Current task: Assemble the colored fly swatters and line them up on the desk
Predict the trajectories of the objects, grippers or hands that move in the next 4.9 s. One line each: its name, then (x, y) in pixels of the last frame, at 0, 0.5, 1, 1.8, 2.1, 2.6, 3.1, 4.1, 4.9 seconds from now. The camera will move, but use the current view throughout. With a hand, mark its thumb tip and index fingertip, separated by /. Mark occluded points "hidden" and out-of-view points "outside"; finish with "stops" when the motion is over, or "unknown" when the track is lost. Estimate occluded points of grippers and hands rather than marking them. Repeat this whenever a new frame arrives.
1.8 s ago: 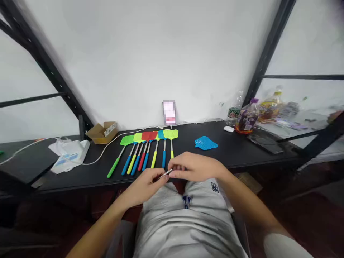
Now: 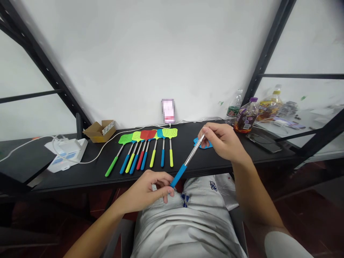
blue handle grip: (178, 176) (177, 172) (178, 171) (176, 168) (174, 167) (174, 167) (174, 168) (158, 171) (155, 174)
metal telescopic rod: (195, 150) (198, 148) (208, 153) (221, 144) (215, 145) (213, 144) (211, 144) (173, 157) (172, 160)
left hand: (174, 190)/(175, 193) (173, 183)/(171, 186) (172, 180)/(172, 180) (168, 179)/(168, 179) (168, 176)/(167, 177) (168, 176)/(168, 177) (168, 176)/(167, 179) (164, 171)/(163, 172) (167, 171)/(163, 176)
right hand: (202, 129)/(201, 141) (187, 156)/(185, 157) (201, 168)/(190, 163) (216, 145)/(211, 147) (212, 149)/(207, 147) (212, 149)/(206, 148) (211, 148)/(205, 147) (183, 151)/(183, 148) (198, 146)/(207, 137)

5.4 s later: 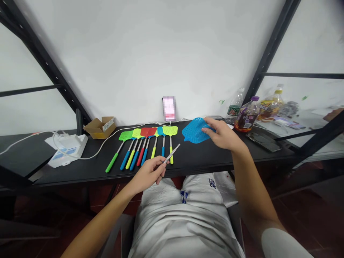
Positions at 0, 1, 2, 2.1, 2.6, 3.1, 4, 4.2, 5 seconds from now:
blue swatter head: (196, 131) (192, 133) (193, 135) (193, 134) (191, 135) (189, 136) (194, 130) (196, 129) (196, 127)
metal telescopic rod: (171, 155) (173, 154) (175, 155) (175, 155) (173, 156) (172, 156) (175, 153) (175, 152) (178, 149)
right hand: (202, 130)/(200, 130) (199, 130)/(200, 131) (197, 131)/(191, 126) (197, 131)/(191, 126) (194, 134)/(188, 128) (192, 136)/(186, 126) (200, 127)/(198, 125) (201, 126)/(199, 124) (201, 120)/(203, 119)

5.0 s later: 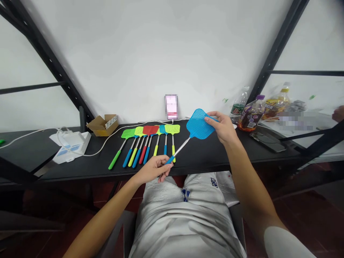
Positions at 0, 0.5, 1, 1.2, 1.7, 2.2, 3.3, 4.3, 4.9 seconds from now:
blue swatter head: (200, 125) (191, 111) (206, 121) (207, 124) (210, 124) (213, 123) stops
blue handle grip: (169, 161) (171, 155) (215, 149) (223, 151) (224, 148) stops
metal telescopic rod: (182, 147) (178, 138) (210, 133) (213, 134) stops
yellow swatter head: (172, 129) (172, 129) (172, 129) (172, 129) (172, 129) (173, 128) (161, 105) (202, 109) (218, 101)
yellow handle grip: (174, 152) (174, 152) (174, 152) (174, 152) (174, 152) (181, 154) (199, 155) (170, 154) (172, 155)
metal telescopic rod: (173, 140) (173, 140) (173, 140) (173, 140) (173, 140) (176, 139) (178, 129) (183, 137) (189, 135)
right hand: (205, 118)/(207, 117) (177, 134)/(178, 134) (207, 134)/(211, 137) (211, 138)/(213, 137) (210, 131)/(214, 129) (173, 150)/(176, 151) (180, 135)/(185, 142) (181, 131)/(179, 139) (194, 122)/(191, 130)

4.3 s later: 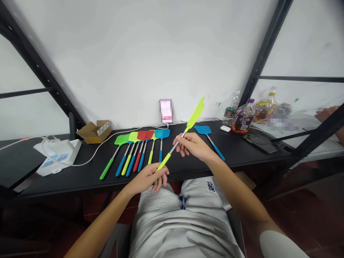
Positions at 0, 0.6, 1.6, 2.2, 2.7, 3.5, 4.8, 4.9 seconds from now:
yellow swatter head: (196, 115) (211, 106) (191, 126) (174, 140) (175, 143) (177, 147) stops
yellow handle grip: (164, 162) (165, 164) (156, 177) (136, 199) stops
metal telescopic rod: (178, 143) (184, 140) (171, 153) (153, 171) (155, 170) (154, 175) hidden hidden
left hand: (167, 169)/(168, 176) (169, 170)/(168, 176) (168, 168)/(164, 174) (160, 159)/(165, 164) (163, 159)/(167, 169) (166, 163)/(162, 171) stops
right hand: (175, 137)/(174, 145) (188, 127)/(186, 136) (175, 136)/(177, 143) (159, 153)/(164, 161) (179, 138)/(178, 141) (181, 145)/(180, 143) (185, 143)/(182, 140) (186, 145)/(182, 137)

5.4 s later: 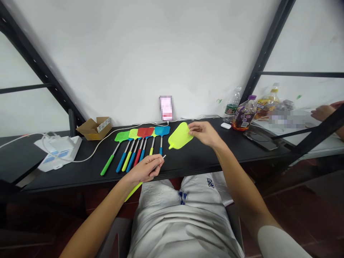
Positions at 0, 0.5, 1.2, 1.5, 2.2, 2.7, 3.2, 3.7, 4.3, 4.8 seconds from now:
yellow swatter head: (181, 136) (184, 139) (193, 145) stops
yellow handle grip: (133, 191) (133, 193) (137, 203) (138, 205) (171, 160) (171, 159) (171, 162) (173, 165) stops
metal telescopic rod: (163, 158) (163, 157) (166, 163) (163, 166) (183, 143) (184, 135) (197, 131) (191, 137) stops
left hand: (164, 159)/(159, 167) (165, 158)/(160, 167) (167, 163)/(166, 172) (170, 167)/(168, 175) (171, 167)/(173, 171) (171, 166)/(172, 171) (174, 170)/(171, 173) (175, 171)/(172, 178) stops

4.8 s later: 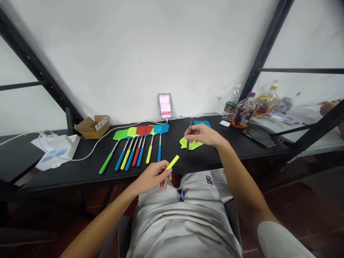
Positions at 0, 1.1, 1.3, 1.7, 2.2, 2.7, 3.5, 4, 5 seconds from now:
yellow swatter head: (191, 143) (191, 143) (191, 143) (191, 143) (191, 143) (191, 143) (189, 142) (189, 136) (192, 132)
yellow handle grip: (172, 163) (170, 163) (170, 163) (171, 162) (172, 164) (172, 164) (153, 177) (150, 178) (148, 180)
metal telescopic rod: (189, 135) (188, 135) (188, 139) (192, 138) (190, 138) (184, 141) (168, 146) (171, 152) (172, 154)
left hand: (174, 170)/(171, 175) (174, 170)/(167, 170) (174, 170)/(167, 172) (172, 169)/(171, 173) (173, 170)/(173, 173) (172, 171)/(173, 174) (164, 160)/(167, 161) (165, 162)/(166, 167) (166, 163)/(167, 169)
right hand: (185, 138)/(185, 138) (186, 130)/(188, 132) (186, 132)/(191, 137) (196, 123)/(194, 128) (196, 122)/(193, 127) (186, 132)/(186, 136) (184, 141)/(194, 136) (189, 138)/(193, 134) (192, 131)/(188, 127)

